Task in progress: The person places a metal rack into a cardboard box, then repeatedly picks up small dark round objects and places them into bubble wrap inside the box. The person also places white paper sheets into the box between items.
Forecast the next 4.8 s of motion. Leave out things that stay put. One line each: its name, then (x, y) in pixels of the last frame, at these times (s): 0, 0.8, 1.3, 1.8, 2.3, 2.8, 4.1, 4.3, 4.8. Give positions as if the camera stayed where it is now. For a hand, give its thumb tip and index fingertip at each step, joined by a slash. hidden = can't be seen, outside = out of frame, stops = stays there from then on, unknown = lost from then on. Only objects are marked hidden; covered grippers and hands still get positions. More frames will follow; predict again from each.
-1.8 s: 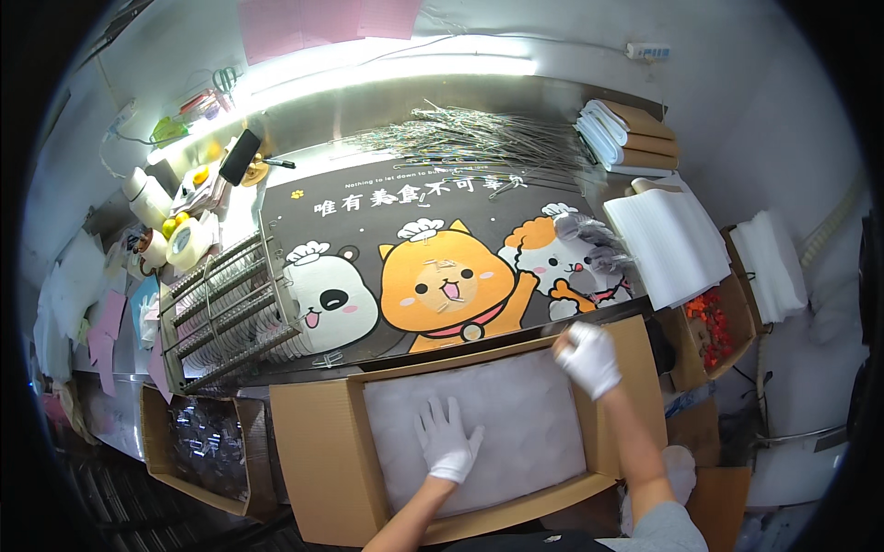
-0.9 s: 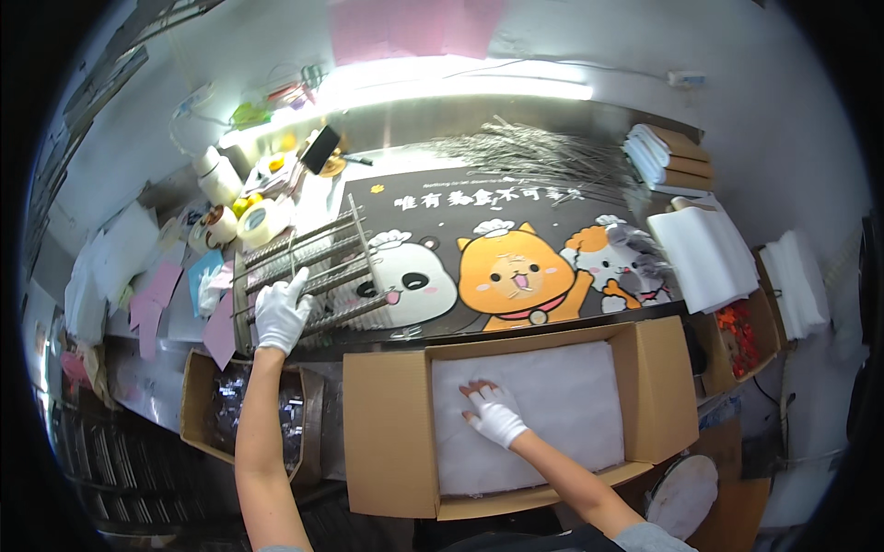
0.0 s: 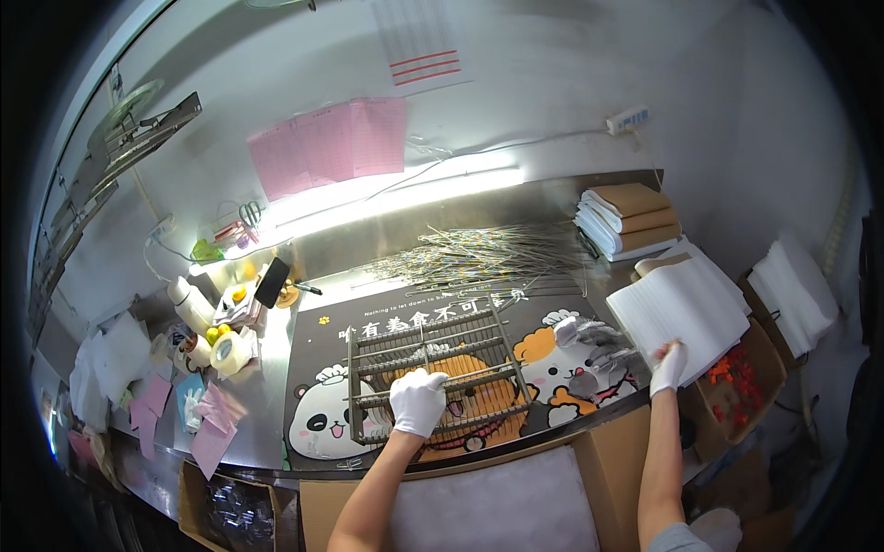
slotted metal rack: (435, 373) (420, 378) (425, 359) (270, 483) outside outside hidden hidden hidden
thin metal rod: (439, 388) (570, 346) (563, 262) hidden hidden hidden hidden hidden hidden
left hand: (439, 384)/(446, 382) (430, 393)/(436, 390) (432, 374)/(443, 372) (270, 526)/(263, 515) outside outside outside outside outside
right hand: (626, 337)/(621, 349) (596, 272)/(597, 281) (640, 206)/(635, 210) (527, 314)/(519, 312) (461, 286)/(457, 286) outside outside outside (543, 410)/(545, 405)

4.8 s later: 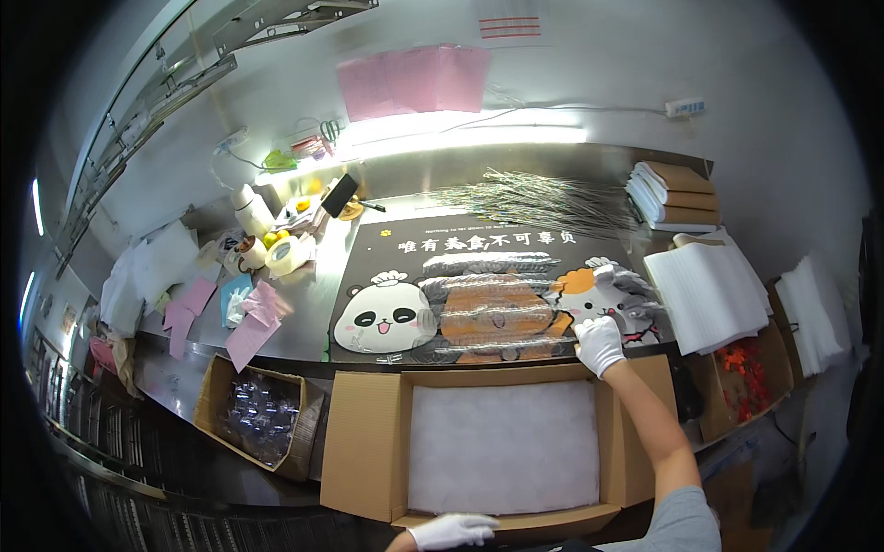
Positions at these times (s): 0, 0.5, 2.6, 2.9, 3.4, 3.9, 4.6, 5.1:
bunch of dark round lenses: (504, 352) (492, 349) (465, 464) (461, 475) (465, 406) (439, 415) (456, 479) (458, 500)
left hand: (486, 534)/(493, 530) (493, 369)/(462, 339) (466, 457)/(478, 443) (460, 461)/(472, 450) (480, 407)/(476, 402) (460, 413)/(450, 397) (452, 459)/(469, 450) (468, 483)/(482, 482)
right hand: (573, 342)/(576, 339) (510, 342)/(523, 324) (534, 430)/(548, 407) (464, 482)/(475, 462) (557, 409)/(573, 390) (561, 414)/(581, 396) (462, 490)/(471, 463) (501, 446)/(509, 424)

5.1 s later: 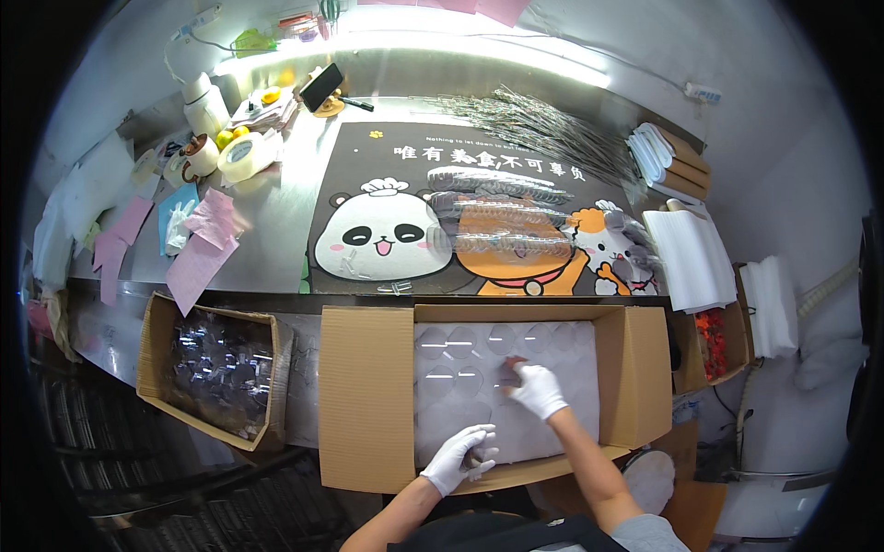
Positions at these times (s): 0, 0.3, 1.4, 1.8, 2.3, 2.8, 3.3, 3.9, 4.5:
bunch of dark round lenses: (477, 453) (473, 423) (450, 452) (447, 451) (450, 446) (463, 431) (456, 418) (473, 441) (456, 436)
left hand: (483, 433)/(493, 429) (491, 424)/(489, 415) (474, 457)/(468, 445) (458, 432)/(454, 418) (454, 421)/(462, 421) (446, 405)/(473, 412) (448, 399)/(458, 390) (468, 414)/(482, 412) (477, 437)/(471, 422)
right hand: (503, 387)/(510, 363) (556, 390)/(564, 375) (506, 408)/(514, 406) (477, 424)/(479, 406) (518, 405)/(522, 392) (486, 425)/(477, 423) (467, 421)/(467, 387) (502, 428)/(510, 402) (562, 423)/(565, 395)

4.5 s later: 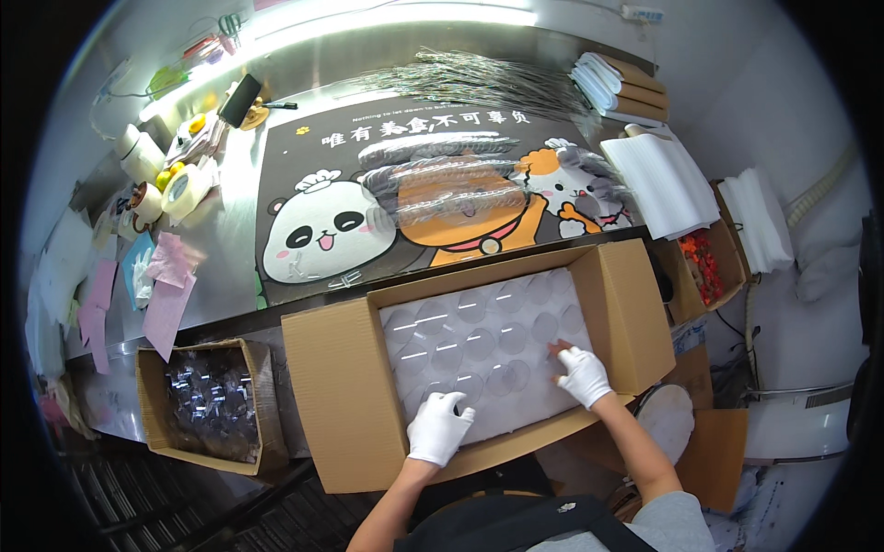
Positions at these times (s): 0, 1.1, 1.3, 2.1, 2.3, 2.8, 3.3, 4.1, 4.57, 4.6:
bunch of dark round lenses: (447, 415) (476, 391) (484, 403) (435, 402) (421, 408) (447, 424) hidden hidden hidden hidden
left hand: (468, 413)/(460, 398) (501, 393)/(499, 374) (484, 381)/(487, 376) (451, 396)/(448, 384) (436, 410)/(430, 409) (458, 424)/(455, 424) (457, 397)/(461, 392) (484, 374)/(485, 364) stops
right hand: (558, 378)/(556, 349) (540, 385)/(546, 382) (487, 428)/(488, 421) (523, 426)/(530, 426) (577, 402)/(580, 403) (489, 422)/(488, 412) (531, 402)/(522, 396) (644, 217)/(646, 215) (655, 198)/(653, 200) (659, 192)/(657, 195)

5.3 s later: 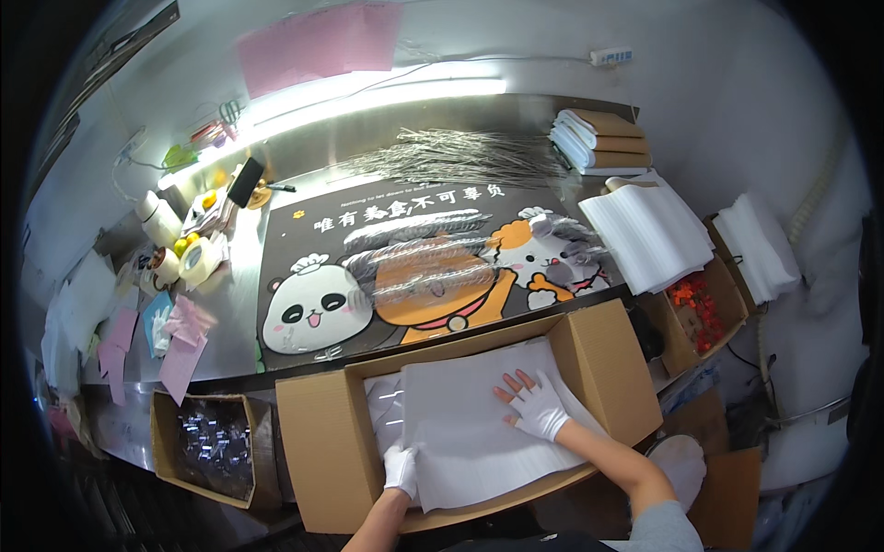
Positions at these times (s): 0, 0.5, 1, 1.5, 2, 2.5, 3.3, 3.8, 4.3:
bunch of dark round lenses: (428, 283) (428, 283) (431, 282) (451, 287) (391, 386) (413, 454) (431, 449) (450, 488) (454, 465)
white foam sheet: (490, 424) (473, 424) stops
left hand: (421, 446)/(424, 436) (470, 435)/(455, 408) (397, 319)/(367, 293) (416, 320)/(406, 301) (393, 380)/(384, 345) (415, 440)/(427, 415) (435, 438)/(442, 422) (456, 467)/(471, 460) (455, 447)/(463, 437)
right hand: (508, 419)/(497, 388) (496, 390)/(494, 385) (507, 268)/(505, 264) (452, 263)/(466, 273) (414, 401)/(427, 408) (436, 456)/(434, 424) (514, 384)/(516, 352) (423, 440)/(418, 411) (531, 411)/(547, 388)

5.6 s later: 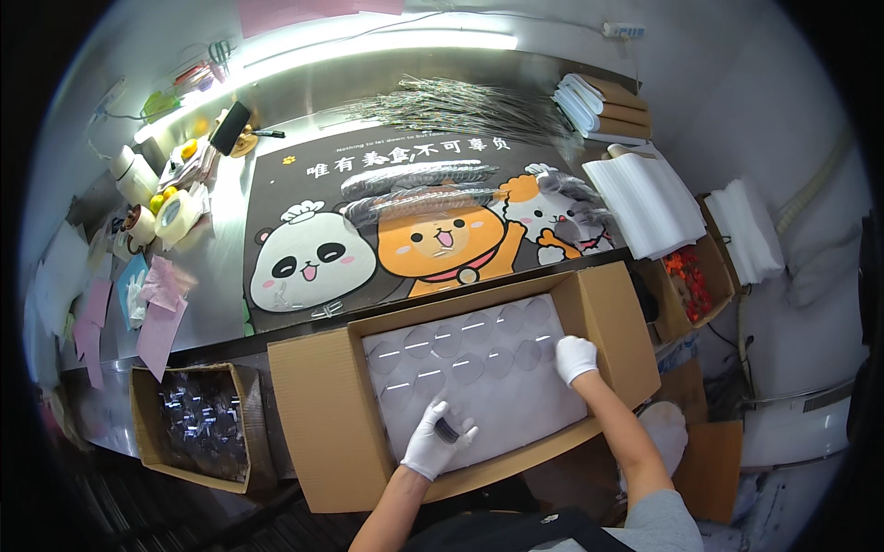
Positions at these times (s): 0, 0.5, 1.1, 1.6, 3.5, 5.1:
bunch of dark round lenses: (446, 429) (452, 440) (423, 430) (431, 427) (429, 414) hidden
left hand: (446, 405)/(450, 395) (438, 421)/(451, 408) (439, 423)/(442, 413) (454, 420)/(451, 400) (447, 415)/(439, 411) (482, 374)/(480, 357)
right hand: (564, 349)/(565, 354) (455, 460)/(451, 425) (518, 413)/(512, 386) (553, 397)/(557, 397) (514, 422)/(512, 416) (624, 232)/(628, 228)

